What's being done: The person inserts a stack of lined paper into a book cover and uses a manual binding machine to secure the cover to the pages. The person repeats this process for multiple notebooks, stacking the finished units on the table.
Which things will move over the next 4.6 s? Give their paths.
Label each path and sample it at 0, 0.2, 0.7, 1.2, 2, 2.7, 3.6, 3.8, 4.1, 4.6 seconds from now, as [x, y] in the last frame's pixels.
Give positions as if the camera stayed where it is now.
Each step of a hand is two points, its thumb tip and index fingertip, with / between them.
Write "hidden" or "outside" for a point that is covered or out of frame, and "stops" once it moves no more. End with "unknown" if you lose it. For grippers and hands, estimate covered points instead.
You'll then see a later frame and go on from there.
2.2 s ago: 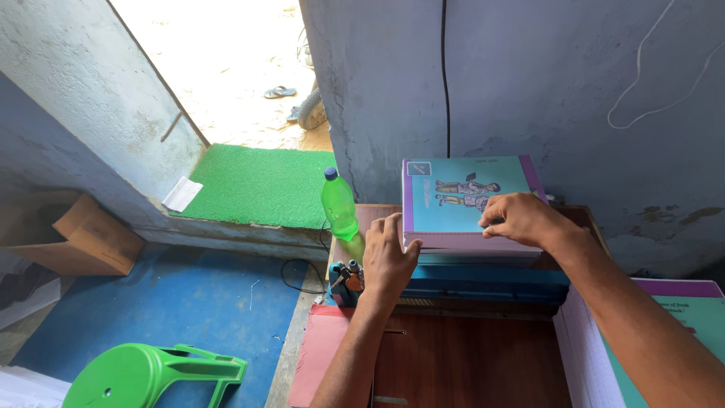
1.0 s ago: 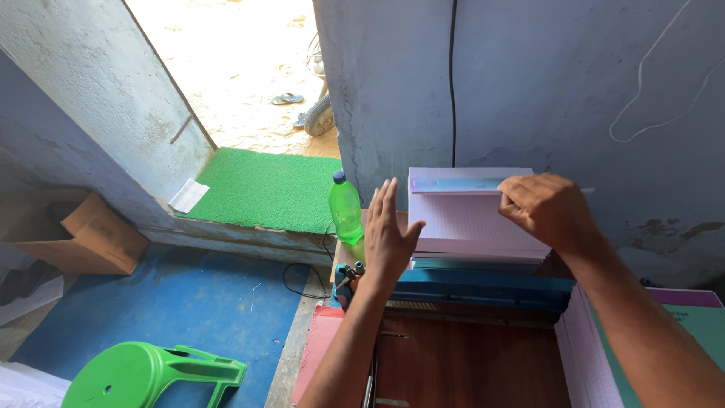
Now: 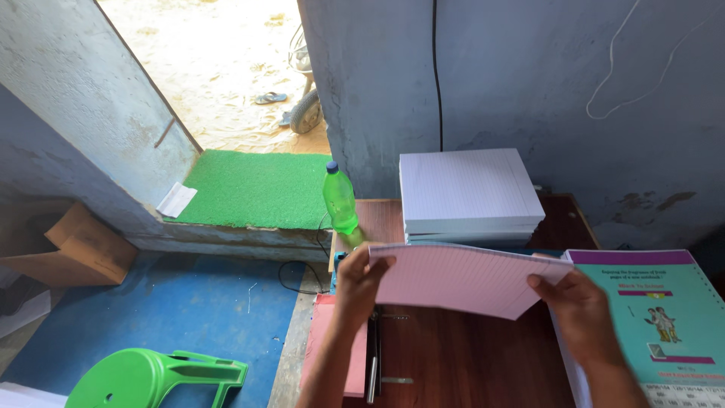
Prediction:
lined paper bundle with teal cover: [462, 278] [464, 302] [466, 321] [464, 316] [466, 314] [463, 312] [466, 319] [467, 317] [460, 326] [459, 354]
left hand: [391, 259]/[390, 256] [400, 292]/[401, 288] [406, 313]/[408, 310] [405, 305]/[407, 304] [402, 305]/[402, 289] [399, 303]/[404, 295] [393, 311]/[400, 306] [397, 314]/[402, 307] [395, 338]/[401, 328] [386, 387]/[408, 372]
right hand: [532, 279]/[534, 274] [523, 306]/[526, 301] [519, 329]/[520, 319] [516, 316]/[521, 326] [523, 318]/[523, 304] [526, 317]/[519, 310] [541, 331]/[527, 320] [564, 317]/[532, 319] [537, 345]/[529, 336] [527, 379]/[527, 367]

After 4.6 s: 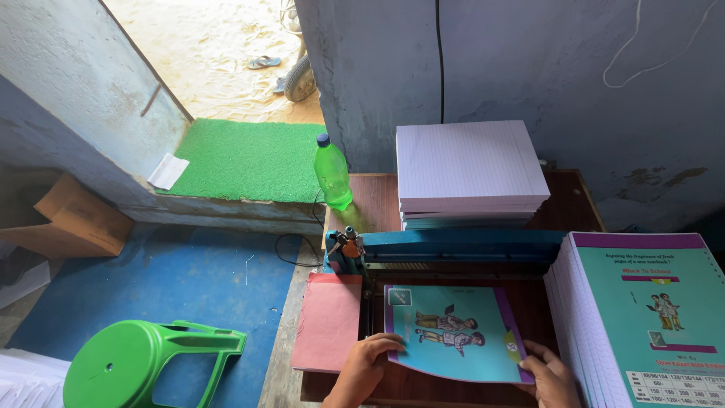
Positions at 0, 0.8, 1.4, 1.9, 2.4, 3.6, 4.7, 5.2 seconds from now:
lined paper bundle with teal cover: [453, 332] [451, 318] [451, 315] [443, 310] [439, 307] stops
left hand: [379, 365]/[402, 350] [386, 350]/[398, 334] [382, 343]/[397, 323] [416, 368]/[410, 352] [418, 335]/[427, 342] [423, 336]/[414, 343] [409, 337]/[414, 336] [413, 334]/[420, 331]
right hand: [520, 355]/[521, 343] [516, 338]/[517, 331] [513, 334]/[511, 327] [504, 325]/[502, 317] [501, 324]/[496, 314] [484, 299]/[489, 287] [482, 289]/[484, 282] [486, 309]/[494, 298]

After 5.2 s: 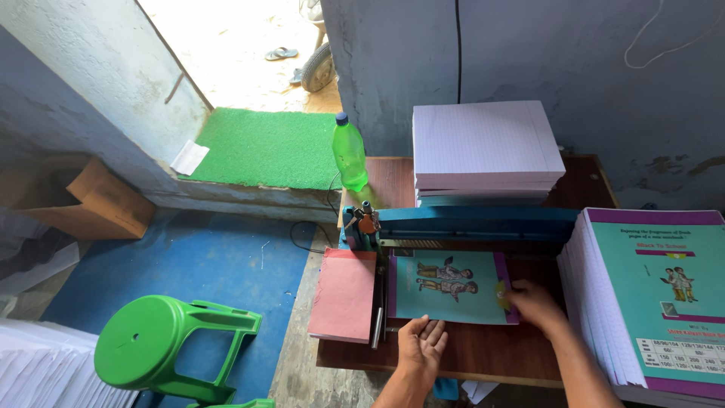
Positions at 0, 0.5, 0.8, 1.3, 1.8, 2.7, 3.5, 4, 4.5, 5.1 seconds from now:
lined paper bundle with teal cover: [450, 287] [450, 287] [451, 286] [451, 287] [452, 287] [451, 286] [451, 287] [456, 295] [462, 286] [487, 236]
left hand: [424, 311]/[431, 311] [422, 314]/[431, 313] [423, 315]/[430, 312] [423, 316]/[429, 314] [425, 314]/[432, 311] [425, 313]/[429, 313] [425, 319]/[426, 320] [460, 355]/[468, 325] [452, 308]/[464, 294] [440, 236]/[446, 228]
right hand: [497, 291]/[506, 282] [502, 326]/[502, 293] [501, 326]/[506, 291] [500, 326]/[506, 289] [501, 325]/[506, 290] [497, 325]/[505, 289] [504, 306]/[510, 295] [509, 324]/[511, 314] [534, 300]/[521, 301] [521, 268]/[520, 253]

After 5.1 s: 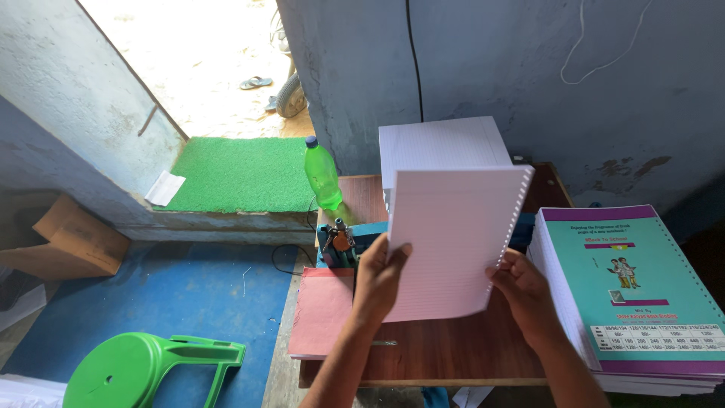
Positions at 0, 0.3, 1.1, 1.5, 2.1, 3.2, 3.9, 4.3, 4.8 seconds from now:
lined paper bundle with teal cover: [453, 241] [463, 250] [629, 293] [629, 302] [632, 297] [625, 297] [614, 269] stops
left hand: [410, 245]/[415, 237] [415, 238]/[419, 230] [564, 263]/[556, 265] [558, 276]/[549, 279] [561, 277]/[542, 260] [569, 281]/[549, 283] [502, 254]/[482, 245] [454, 244]/[439, 238] [448, 244]/[431, 233]
right hand: [490, 270]/[489, 256] [519, 267]/[514, 261] [686, 293]/[680, 294] [680, 312]/[694, 307] [676, 307]/[687, 296] [658, 300]/[676, 302] [533, 194]/[533, 179] [468, 192]/[468, 184] [471, 189]/[470, 182]

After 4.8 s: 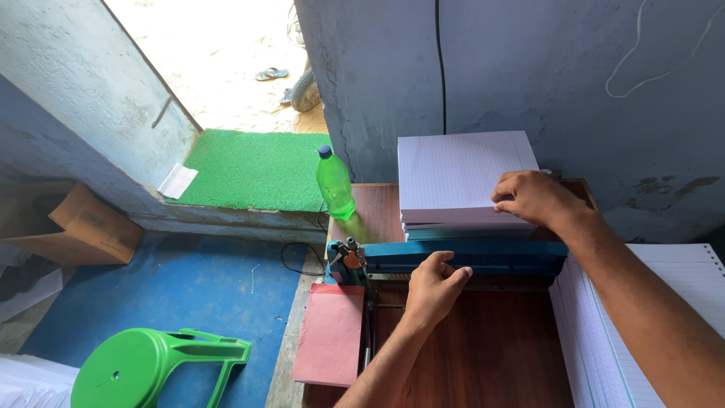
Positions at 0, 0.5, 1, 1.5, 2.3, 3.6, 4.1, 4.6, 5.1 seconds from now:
white lined paper bundle: [469, 170] [469, 169] [470, 169] [463, 178] [464, 201] [454, 341] [452, 322] [444, 318] [440, 319]
left hand: [468, 269]/[449, 254] [468, 272]/[453, 258] [475, 253]/[471, 247] [452, 213]/[458, 219] [440, 238]/[450, 248] [420, 364]/[426, 376] [420, 342]/[429, 346] [415, 335]/[421, 338] [412, 352]/[420, 355]
right hand: [495, 209]/[494, 200] [496, 206]/[496, 198] [499, 201]/[503, 201] [486, 216]/[491, 219] [534, 251]/[526, 246] [516, 374]/[513, 363] [512, 348]/[512, 339] [502, 340]/[505, 330] [498, 340]/[503, 332]

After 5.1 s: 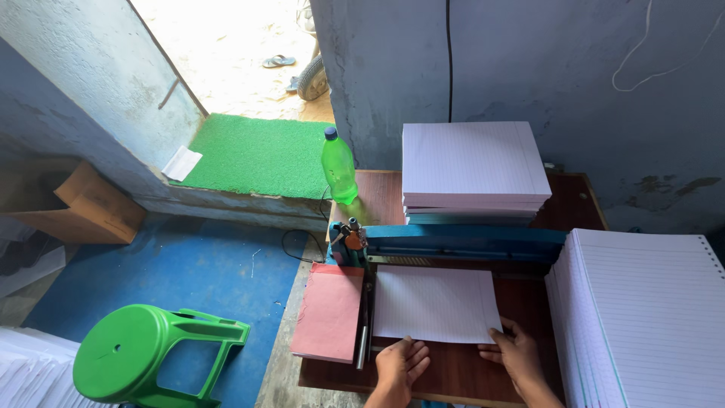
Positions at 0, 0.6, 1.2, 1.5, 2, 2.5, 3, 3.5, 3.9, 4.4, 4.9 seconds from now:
white lined paper bundle: [436, 304] [438, 304] [439, 304] [439, 304] [439, 304] [438, 304] [438, 304] [437, 308] [441, 314] [453, 288] [457, 260]
left hand: [407, 335]/[415, 339] [409, 334]/[419, 339] [411, 333]/[422, 337] [410, 334]/[422, 338] [408, 336]/[419, 339] [409, 334]/[420, 339] [409, 334]/[420, 340] [434, 360]/[425, 347] [426, 354]/[443, 328] [423, 306]/[432, 292] [417, 262]/[420, 252]
right hand: [492, 328]/[497, 321] [480, 341]/[498, 318] [482, 342]/[501, 317] [483, 342]/[500, 319] [482, 341]/[501, 317] [481, 341]/[500, 317] [494, 325]/[498, 325] [493, 338]/[492, 337] [502, 347]/[502, 347] [495, 316]/[486, 315] [509, 281]/[507, 268]

